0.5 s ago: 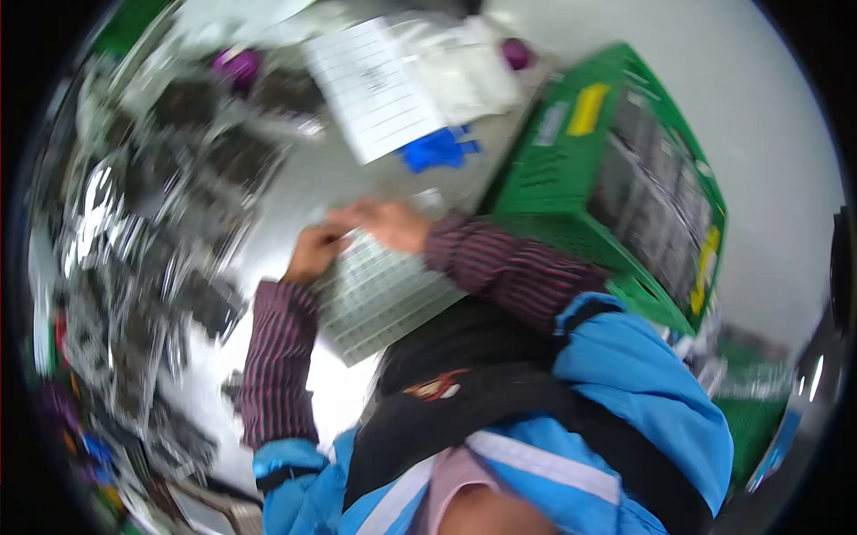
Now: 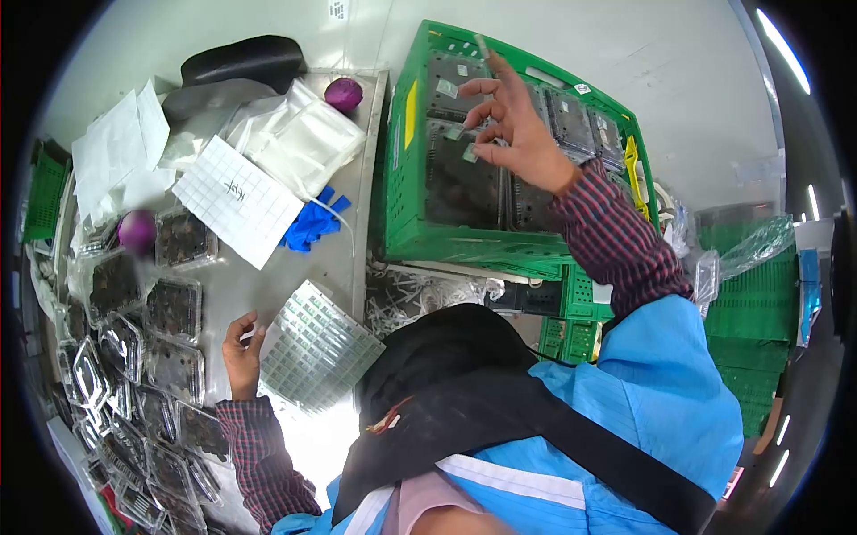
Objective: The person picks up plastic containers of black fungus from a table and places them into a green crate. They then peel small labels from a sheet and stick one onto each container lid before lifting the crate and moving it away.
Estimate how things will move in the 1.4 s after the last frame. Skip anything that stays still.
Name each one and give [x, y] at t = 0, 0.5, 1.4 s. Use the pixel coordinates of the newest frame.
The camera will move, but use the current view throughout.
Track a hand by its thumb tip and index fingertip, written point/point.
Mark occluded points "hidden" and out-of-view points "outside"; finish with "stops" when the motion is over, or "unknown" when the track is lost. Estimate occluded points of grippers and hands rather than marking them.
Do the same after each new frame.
small white-green label: [482, 45] [501, 107] [490, 180]
small white-green label: [453, 132] [529, 126] [587, 177]
small white-green label: [470, 154] [556, 167] [641, 195]
left hand: [264, 330]/[254, 315] [327, 261]/[321, 246] [388, 130]/[383, 131]
right hand: [471, 156]/[468, 67] [555, 159]/[550, 103] [642, 195]/[644, 191]

